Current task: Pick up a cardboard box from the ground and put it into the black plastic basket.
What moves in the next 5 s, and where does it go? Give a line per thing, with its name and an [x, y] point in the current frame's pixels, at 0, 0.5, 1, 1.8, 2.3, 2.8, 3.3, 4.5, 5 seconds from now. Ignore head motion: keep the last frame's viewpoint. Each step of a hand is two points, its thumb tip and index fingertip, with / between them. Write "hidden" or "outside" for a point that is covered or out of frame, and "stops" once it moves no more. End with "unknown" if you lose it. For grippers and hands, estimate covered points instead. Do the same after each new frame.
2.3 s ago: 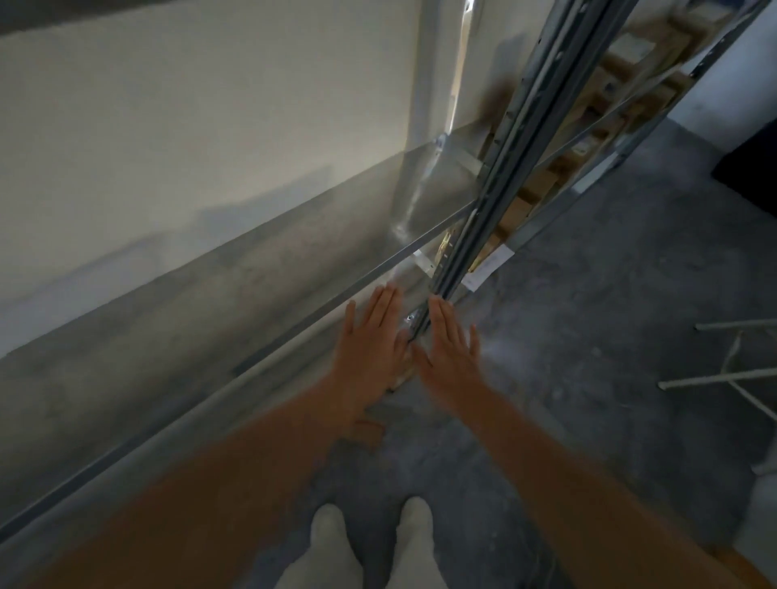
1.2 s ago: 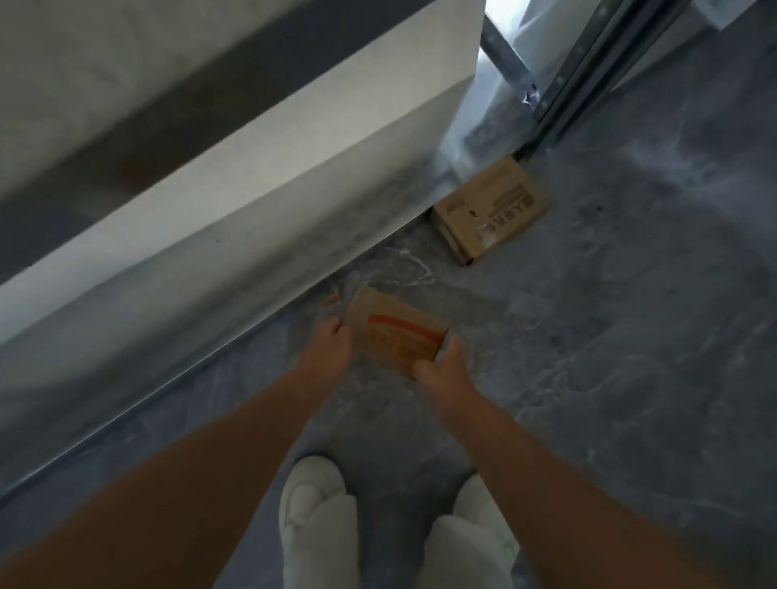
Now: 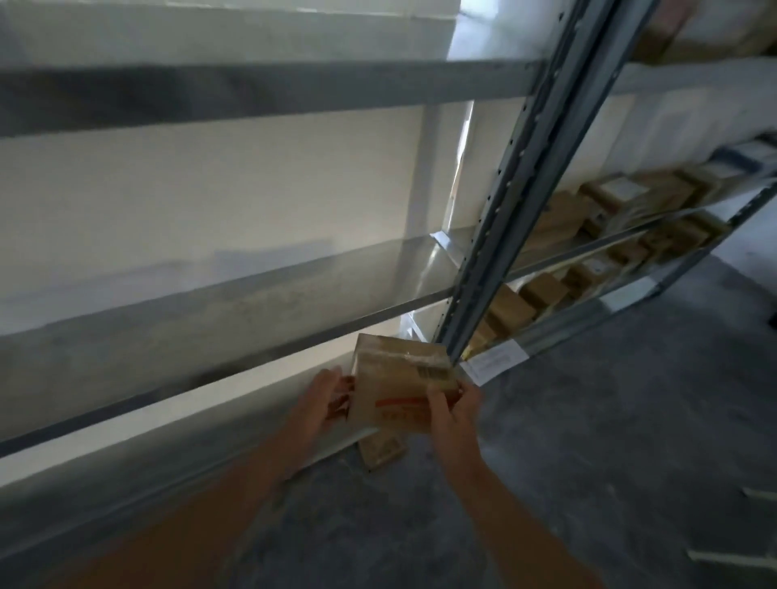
cardboard box with red stripe and clear tape: [402, 383] [201, 385] outside hidden hidden hidden hidden hidden hidden
left hand: [339, 371]/[357, 387] [118, 411]/[118, 412] outside unknown
right hand: [433, 392]/[451, 379] [289, 340]/[278, 351] outside unknown

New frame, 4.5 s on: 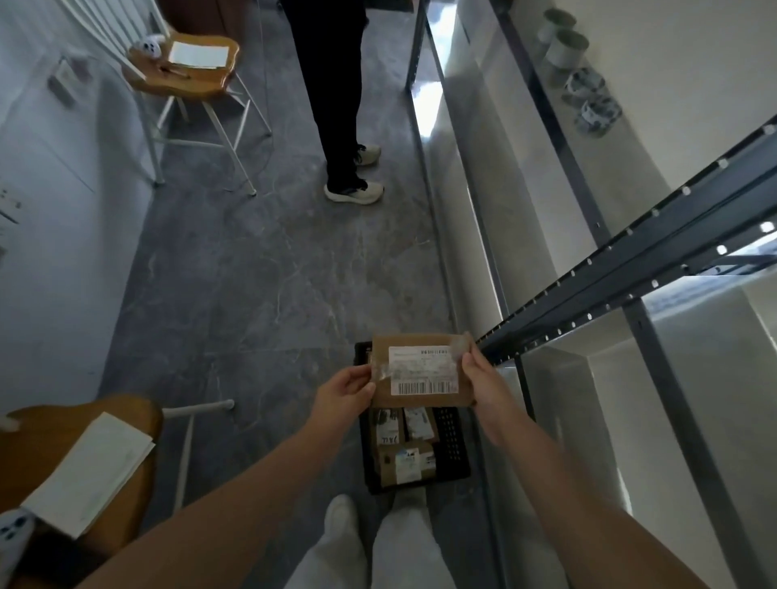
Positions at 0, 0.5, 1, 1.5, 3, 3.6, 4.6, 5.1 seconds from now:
cardboard box with red stripe and clear tape: [421, 370] [425, 382] [404, 418] [397, 419] [432, 395] hidden hidden hidden
left hand: [372, 389]/[374, 374] [385, 396]/[386, 382] [377, 425]/[380, 415] [395, 425]/[377, 418] [477, 173]/[464, 142] unknown
right hand: [464, 356]/[464, 336] [459, 367]/[458, 353] [429, 398]/[428, 393] [414, 410]/[416, 398] [556, 187]/[569, 182] unknown

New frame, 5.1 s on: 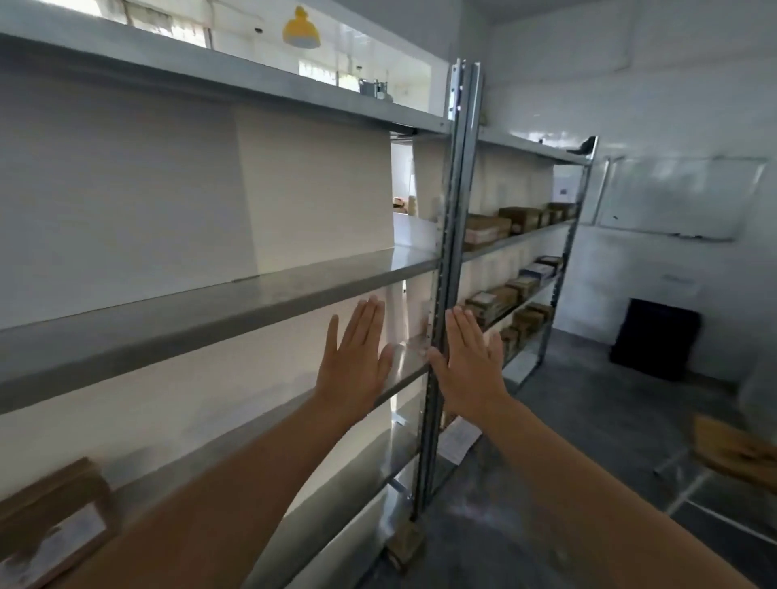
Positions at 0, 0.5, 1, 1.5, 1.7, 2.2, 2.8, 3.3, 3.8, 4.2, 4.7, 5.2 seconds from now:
left hand: [390, 344]/[378, 307] [427, 359]/[422, 329] [436, 374]/[433, 349] [452, 389]/[443, 368] [468, 414]/[457, 391] [474, 394]/[459, 380] [439, 394]/[433, 379] [407, 403]/[399, 397] [412, 440]/[402, 440] [425, 462]/[408, 459] [412, 550]/[395, 546] [401, 556]/[398, 556]
right hand: [436, 343]/[452, 309] [461, 362]/[479, 337] [470, 389]/[488, 367] [484, 398]/[495, 381] [491, 410]/[501, 395] [493, 406]/[505, 384] [447, 385]/[456, 368] [420, 401]/[427, 390] [433, 419]/[435, 412] [434, 459]/[434, 456] [431, 518]/[429, 511] [412, 533]/[412, 533]

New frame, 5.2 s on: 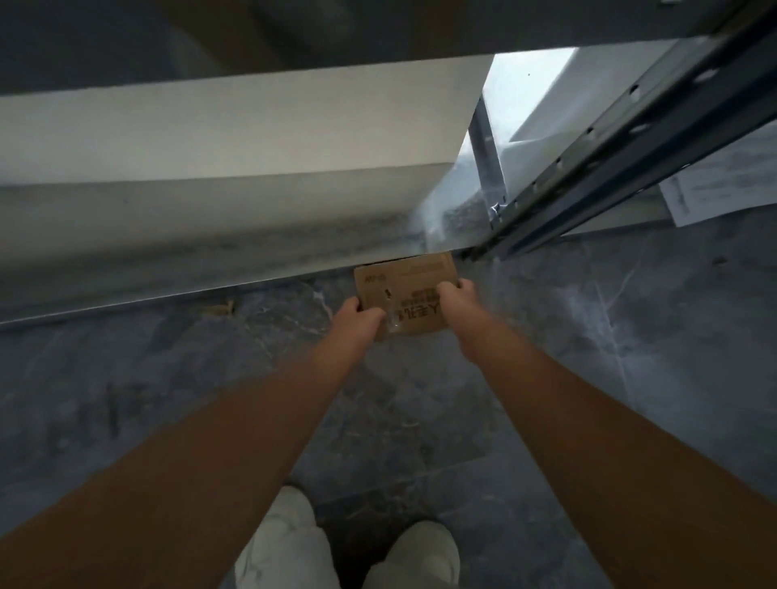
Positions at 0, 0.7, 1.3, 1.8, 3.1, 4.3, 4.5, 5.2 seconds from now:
cardboard box with black print and blue-marked label: [407, 295] [65, 563] hidden hidden hidden hidden hidden hidden

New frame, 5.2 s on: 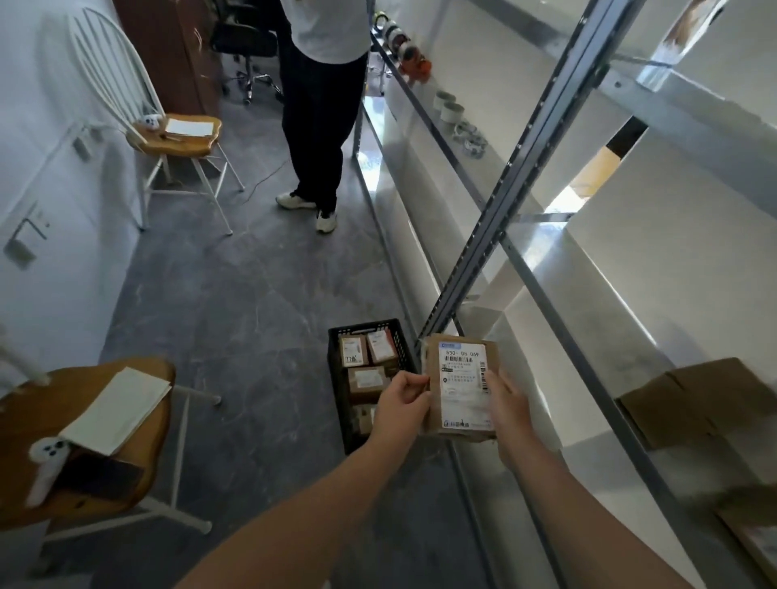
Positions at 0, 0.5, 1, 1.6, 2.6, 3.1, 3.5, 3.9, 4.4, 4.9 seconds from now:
cardboard box with black print and blue-marked label: [463, 386] [461, 351] [469, 298] [443, 344] [402, 374] [398, 370] [402, 373] [400, 370] stops
left hand: [428, 395]/[430, 388] [434, 358]/[436, 350] [448, 304]/[448, 296] [426, 354]/[425, 346] [394, 381]/[388, 380] [391, 374]/[381, 372] [376, 373]/[366, 378] [398, 359]/[375, 376] [395, 364]/[390, 364] [393, 364]/[385, 366]
right hand: [488, 372]/[474, 368] [483, 340]/[473, 338] [486, 288]/[475, 286] [456, 338]/[450, 331] [409, 368]/[411, 357] [407, 368]/[409, 351] [403, 378]/[412, 365] [400, 380]/[408, 367] [403, 372]/[409, 355] [404, 373]/[403, 362]

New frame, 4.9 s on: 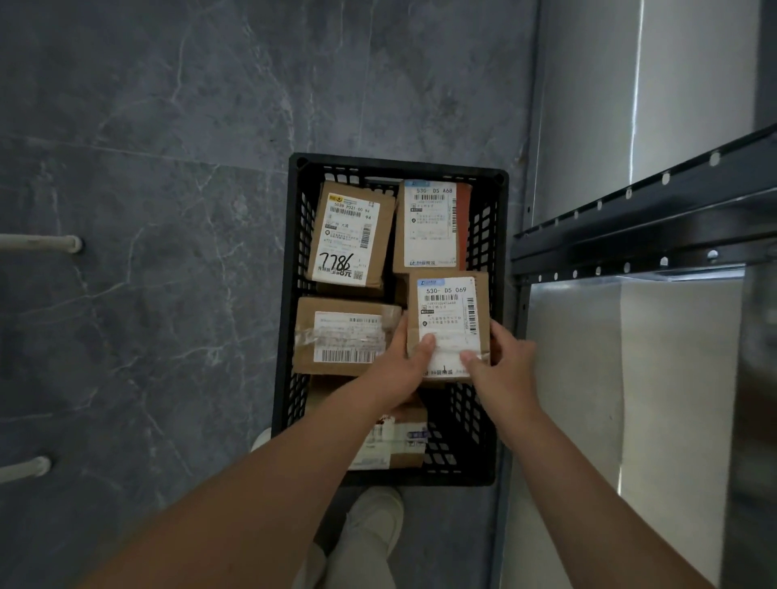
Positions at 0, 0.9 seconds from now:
left hand: [438, 330]/[418, 311] [408, 368]/[430, 298]
right hand: [464, 352]/[473, 315] [431, 373]/[485, 329]

